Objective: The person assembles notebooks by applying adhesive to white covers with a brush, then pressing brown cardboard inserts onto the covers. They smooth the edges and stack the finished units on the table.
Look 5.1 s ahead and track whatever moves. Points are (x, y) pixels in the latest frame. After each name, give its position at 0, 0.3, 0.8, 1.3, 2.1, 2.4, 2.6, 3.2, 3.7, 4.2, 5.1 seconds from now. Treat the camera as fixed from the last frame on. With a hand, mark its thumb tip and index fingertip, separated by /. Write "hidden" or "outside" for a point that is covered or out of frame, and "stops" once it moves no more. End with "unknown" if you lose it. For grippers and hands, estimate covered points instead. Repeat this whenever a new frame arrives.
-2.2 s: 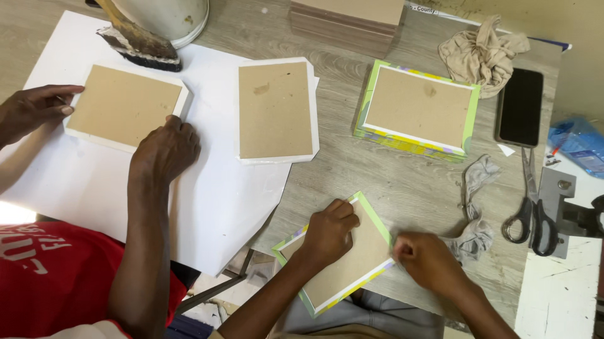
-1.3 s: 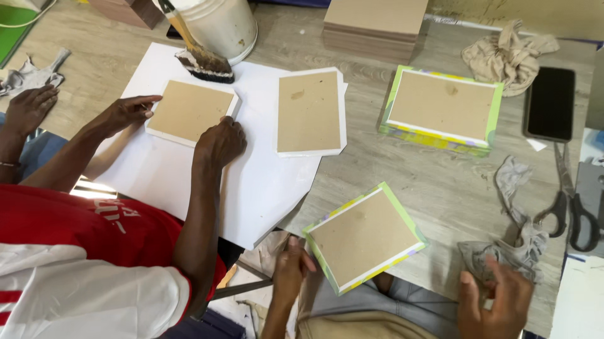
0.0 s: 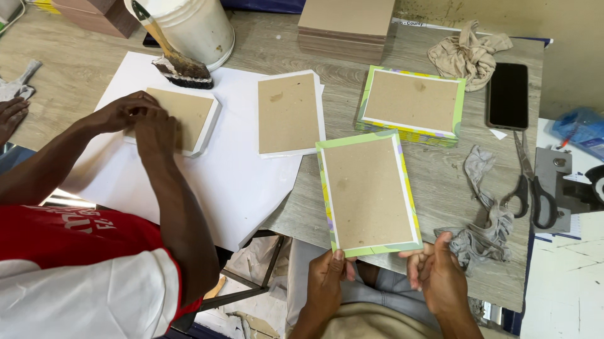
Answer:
green patterned notebook cover with cardboard insert: (368, 195) (365, 201) (421, 119) (413, 99) stops
notebook cover with stained cardboard insert and white flaps: (289, 114) (289, 114) (289, 114) (289, 114) (289, 114) (289, 114) (289, 114) (299, 112) (304, 110) (302, 107) (376, 246)
left hand: (339, 252)/(356, 262) (345, 253)/(340, 273) (344, 194)/(362, 193) (374, 122)/(360, 105) (376, 122)/(360, 103) (327, 133)/(319, 123) (233, 145)/(235, 143) (253, 114)/(258, 124) (258, 121)/(261, 127) (286, 130)/(284, 123) (341, 217)/(351, 199)
right hand: (449, 233)/(398, 258) (405, 242)/(402, 266) (480, 174)/(476, 150) (443, 139)/(450, 120) (438, 138)/(465, 123) (459, 137)/(483, 123) (476, 177)/(472, 169) (451, 242)/(452, 231) (469, 238)/(467, 232) (470, 235)/(468, 227) (411, 235)/(401, 232)

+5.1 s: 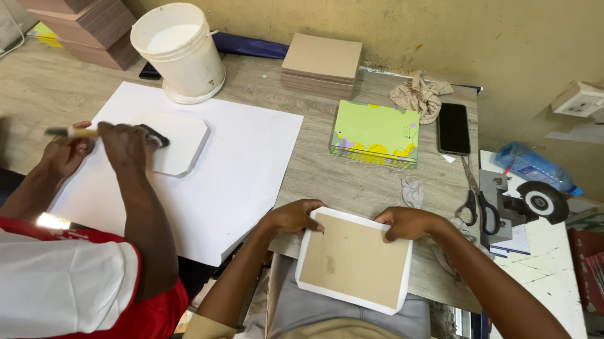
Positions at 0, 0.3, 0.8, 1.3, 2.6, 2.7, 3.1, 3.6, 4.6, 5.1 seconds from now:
notebook cover with stained cardboard insert and white flaps: (355, 260) (355, 254) (355, 238) (355, 240) (356, 243) (355, 242) (357, 241) (358, 243) (357, 235) (350, 245)
crumpled grey cloth: (455, 235) (455, 235) (455, 235) (455, 235) (417, 179) (407, 185) (420, 187) (382, 181) (452, 201) (446, 202)
left hand: (322, 229)/(331, 214) (325, 215)/(336, 205) (334, 199)/(342, 190) (365, 221)/(375, 201) (365, 222)/(367, 204) (365, 223)/(365, 205) (359, 220)/(346, 200) (354, 219)/(340, 211) (330, 239)/(332, 240) (345, 269)/(340, 273)
right hand: (385, 244)/(377, 243) (388, 239)/(388, 223) (386, 221)/(390, 205) (388, 230)/(388, 211) (389, 210)/(387, 214) (374, 207)/(373, 210) (381, 205)/(381, 210) (359, 200)/(360, 204) (436, 206)/(426, 212) (373, 204)/(367, 210)

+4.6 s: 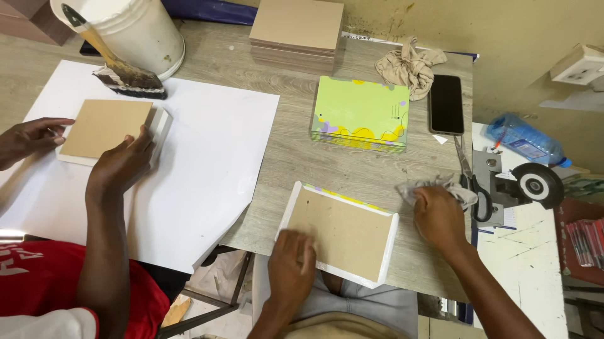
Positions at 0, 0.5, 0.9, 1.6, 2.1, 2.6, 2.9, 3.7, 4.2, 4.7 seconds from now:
notebook cover with stained cardboard insert and white flaps: (338, 234) (330, 244) (331, 238) (342, 244) (338, 232) stops
crumpled grey cloth: (440, 191) (433, 192) (433, 192) (433, 192) (433, 192) (401, 177) (392, 177) (378, 176) (360, 173) (417, 191)
left hand: (307, 244)/(310, 244) (324, 274)/(320, 277) (311, 241)/(313, 221) (309, 207)/(318, 194) (347, 225)/(364, 197) (350, 220)/(358, 203) (347, 221)/(352, 203) (345, 220)/(329, 190) (334, 214)/(319, 196) (327, 210)/(316, 196)
right hand: (422, 197)/(412, 203) (355, 199)/(349, 206) (355, 232)/(350, 218) (377, 242)/(374, 213) (369, 228)/(378, 210) (387, 208)/(386, 213) (372, 204)/(374, 211) (339, 197)/(343, 202) (312, 179)/(310, 180) (392, 213)/(389, 219)

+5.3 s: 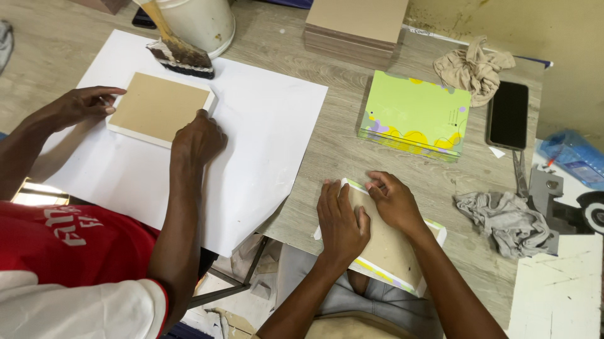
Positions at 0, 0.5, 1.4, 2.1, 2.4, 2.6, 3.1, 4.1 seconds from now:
notebook cover with stained cardboard insert and white flaps: (381, 237) (392, 260) (449, 288) (445, 258) (407, 242) (404, 247) (363, 280) (377, 242)
left hand: (360, 209)/(347, 186) (359, 208)/(363, 206) (420, 230)/(408, 241) (389, 262)/(403, 244) (355, 230)/(353, 251) (382, 232)/(389, 236) (410, 254)/(401, 253) (352, 175)/(337, 203)
right hand: (368, 186)/(368, 175) (374, 217)/(364, 218) (412, 236)/(401, 238) (467, 229)/(457, 231) (483, 212)/(467, 216) (444, 231)/(439, 189) (420, 248)/(423, 250) (447, 228)/(432, 249)

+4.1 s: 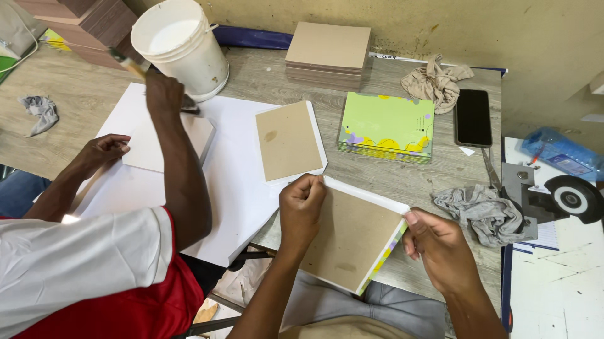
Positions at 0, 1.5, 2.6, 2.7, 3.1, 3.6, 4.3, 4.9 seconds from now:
notebook cover with stained cardboard insert and white flaps: (349, 234) (345, 243) (343, 244) (345, 242) (346, 242) (365, 239) (395, 287) (408, 287)
crumpled grey cloth: (481, 213) (483, 208) (427, 215) (446, 233) (502, 243) (490, 245) stops
left hand: (320, 178)/(308, 202) (369, 224)/(376, 205) (356, 222)/(360, 216) (348, 221)/(359, 216) (280, 247)/(281, 245) (321, 259)/(320, 259) (345, 262)/(350, 266) (358, 254)/(364, 245)
right hand: (408, 217)/(401, 238) (429, 214)/(440, 194) (390, 225)/(390, 229) (413, 246)/(412, 250) (464, 224)/(476, 209) (319, 250)/(318, 252) (355, 264)/(355, 267) (367, 255)/(364, 253)

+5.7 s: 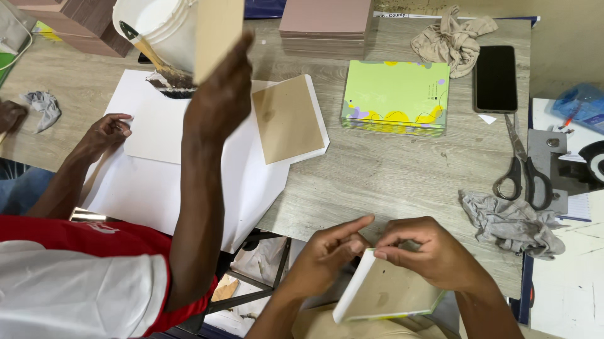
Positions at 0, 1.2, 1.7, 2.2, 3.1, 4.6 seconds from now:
notebook cover with stained cardboard insert and white flaps: (389, 286) (349, 299) (347, 282) (367, 255) (373, 210) (346, 235)
crumpled grey cloth: (510, 224) (510, 224) (510, 224) (510, 224) (510, 224) (449, 192)
left hand: (360, 244)/(371, 219) (374, 261)/(370, 267) (335, 227)/(325, 240) (326, 196)/(322, 218) (351, 174)/(357, 152) (358, 202)/(363, 206)
right hand: (375, 254)/(374, 256) (374, 252)/(384, 258) (403, 228)/(389, 217) (418, 211)/(412, 225) (401, 176)/(404, 164) (395, 210)/(388, 211)

